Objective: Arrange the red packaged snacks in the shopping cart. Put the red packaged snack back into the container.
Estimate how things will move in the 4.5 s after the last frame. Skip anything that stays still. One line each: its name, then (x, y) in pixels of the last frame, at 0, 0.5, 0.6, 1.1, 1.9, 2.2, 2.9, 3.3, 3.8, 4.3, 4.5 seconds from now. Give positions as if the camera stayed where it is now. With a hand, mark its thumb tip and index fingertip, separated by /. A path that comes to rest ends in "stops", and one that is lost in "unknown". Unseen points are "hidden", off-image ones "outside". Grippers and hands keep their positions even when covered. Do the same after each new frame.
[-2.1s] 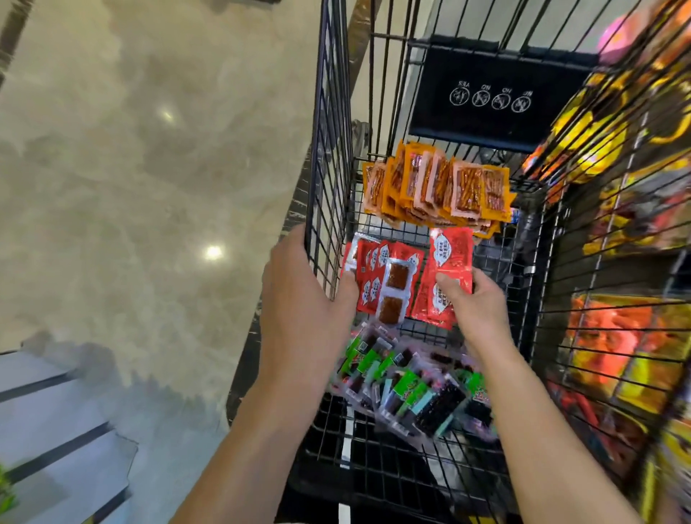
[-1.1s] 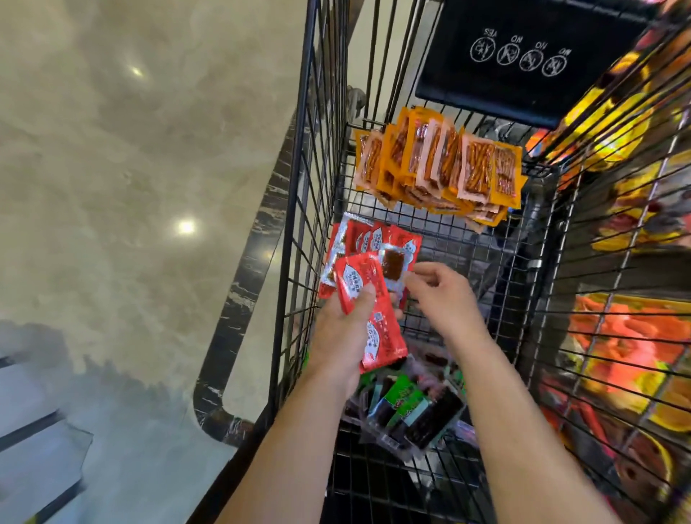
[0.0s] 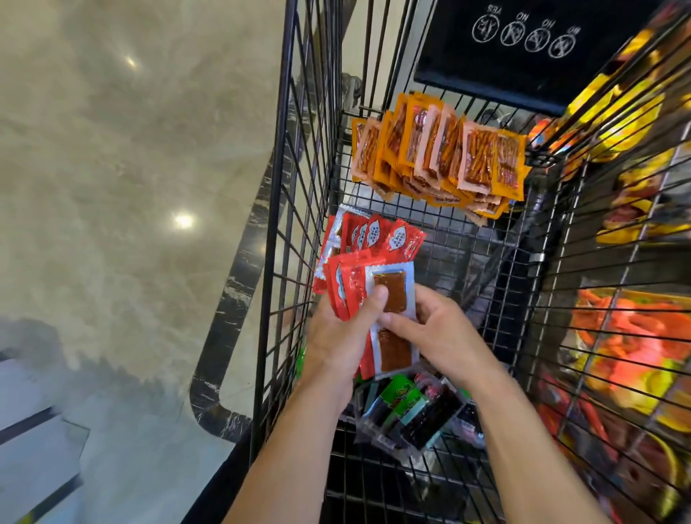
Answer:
red snack packets: (348, 292) (325, 298) (324, 298) (321, 298) (329, 301) (333, 295) hidden hidden hidden hidden hidden
silver-backed red snack packet: (392, 319) (365, 323) (365, 325) (364, 323) (372, 329) (380, 335) hidden hidden hidden hidden hidden
pair of red snack packets: (395, 241) (395, 241) (395, 241) (375, 254) (428, 285) (585, 379) hidden hidden hidden hidden hidden
left hand: (385, 284)/(366, 276) (366, 301)/(357, 292) (369, 303)/(358, 292) (368, 300)/(354, 290) (373, 303)/(360, 296) (381, 304)/(371, 292) unknown
right hand: (380, 317)/(377, 295) (397, 268)/(404, 252) (399, 247)/(423, 224) (377, 260)/(393, 241) (409, 253)/(418, 245) (473, 263)/(490, 255) unknown

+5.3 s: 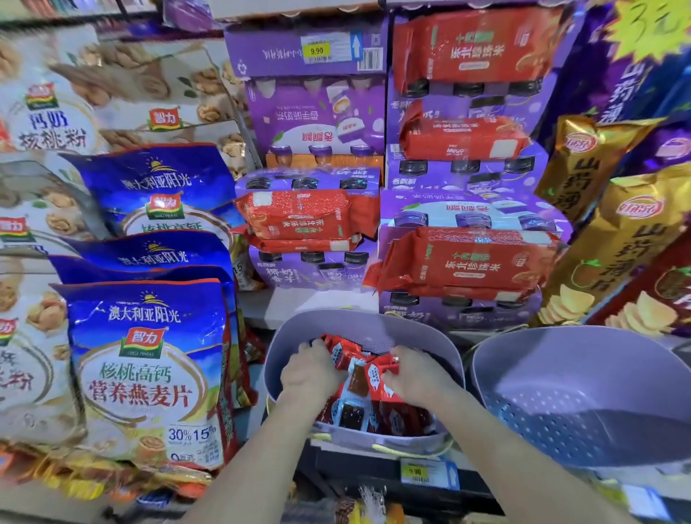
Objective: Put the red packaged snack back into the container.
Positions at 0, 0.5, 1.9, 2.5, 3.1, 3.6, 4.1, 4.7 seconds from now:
red snack packets: (335, 354) (324, 388) hidden hidden hidden hidden hidden hidden
silver-backed red snack packet: (354, 394) (364, 405) hidden hidden hidden hidden hidden hidden
left hand: (344, 370)/(317, 348) (299, 435)/(271, 397) outside outside outside outside outside outside
right hand: (385, 372)/(392, 360) (377, 417)/(381, 377) outside outside outside outside outside outside

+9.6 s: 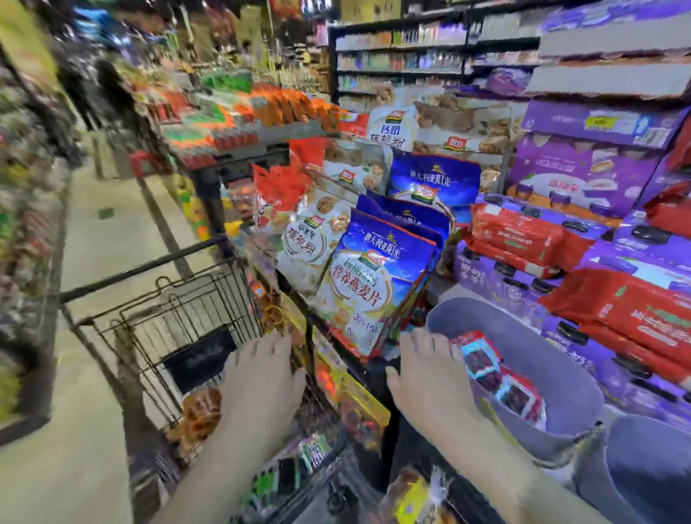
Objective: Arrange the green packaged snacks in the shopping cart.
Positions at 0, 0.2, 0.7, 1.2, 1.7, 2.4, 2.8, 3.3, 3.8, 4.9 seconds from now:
green snack packet with dark sticks: hidden hidden hidden hidden (278, 479) (276, 484) (272, 477) (257, 473) (235, 498) (220, 489)
green-label snack packets: hidden hidden hidden hidden hidden (255, 483) (255, 483) (263, 487) (270, 492) (247, 476)
left hand: (306, 360)/(289, 333) (214, 398)/(198, 370) (113, 472)/(97, 460) (158, 449)/(135, 454) (168, 479)/(163, 480) (167, 480)/(159, 485) (182, 477)/(157, 480) (259, 463)/(252, 464) (236, 490)/(233, 490) (238, 466)/(238, 472)
right hand: (387, 372)/(404, 343) (312, 386)/(332, 350) (208, 428)/(226, 395) (224, 423)/(234, 404) (271, 473)/(267, 455) (269, 484)/(268, 470) (264, 469)/(264, 458) (241, 453)/(246, 452) (269, 470)/(269, 457) (245, 463)/(244, 454)

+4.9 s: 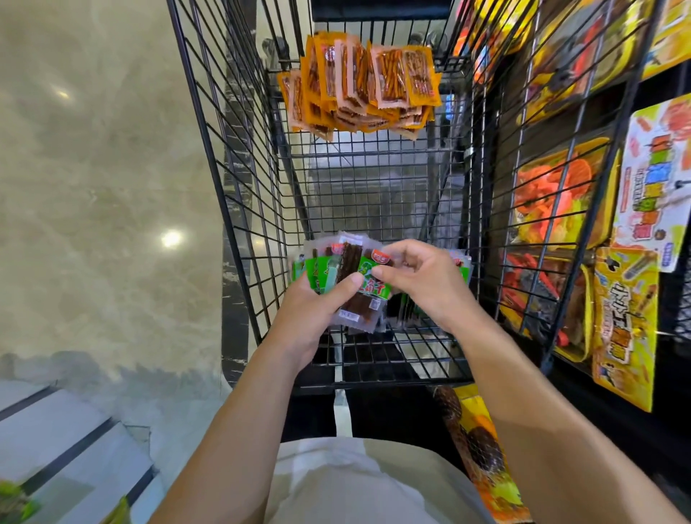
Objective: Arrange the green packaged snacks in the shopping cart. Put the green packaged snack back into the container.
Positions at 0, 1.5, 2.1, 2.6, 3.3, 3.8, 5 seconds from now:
green snack packet with dark sticks: (322, 272) (317, 265) (315, 224) hidden hidden outside outside
green-label snack packets: (363, 282) (351, 277) (389, 265) hidden hidden outside outside
clear green-edged snack packet: hidden (437, 291) (626, 367) hidden hidden hidden outside
left hand: (362, 279)/(355, 266) (353, 273)/(348, 265) (426, 278)/(407, 231) unknown
right hand: (372, 272)/(378, 258) (441, 280)/(440, 277) (637, 331)/(652, 298) unknown

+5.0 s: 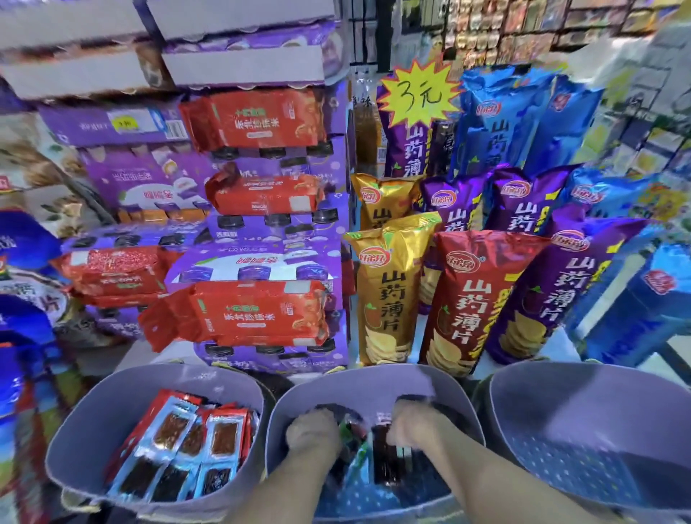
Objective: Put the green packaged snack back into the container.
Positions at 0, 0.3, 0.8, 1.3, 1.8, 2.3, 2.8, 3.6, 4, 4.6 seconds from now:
green snack packet with dark sticks: (343, 445) (347, 462) hidden hidden hidden hidden hidden hidden hidden hidden
green-label snack packets: (354, 448) (361, 467) hidden hidden hidden hidden hidden hidden hidden hidden
left hand: (329, 430)/(323, 416) (332, 407)/(320, 395) outside/(84, 520) unknown
right hand: (399, 423)/(403, 427) (384, 415)/(387, 396) (233, 469)/(245, 409) outside outside outside outside outside outside outside

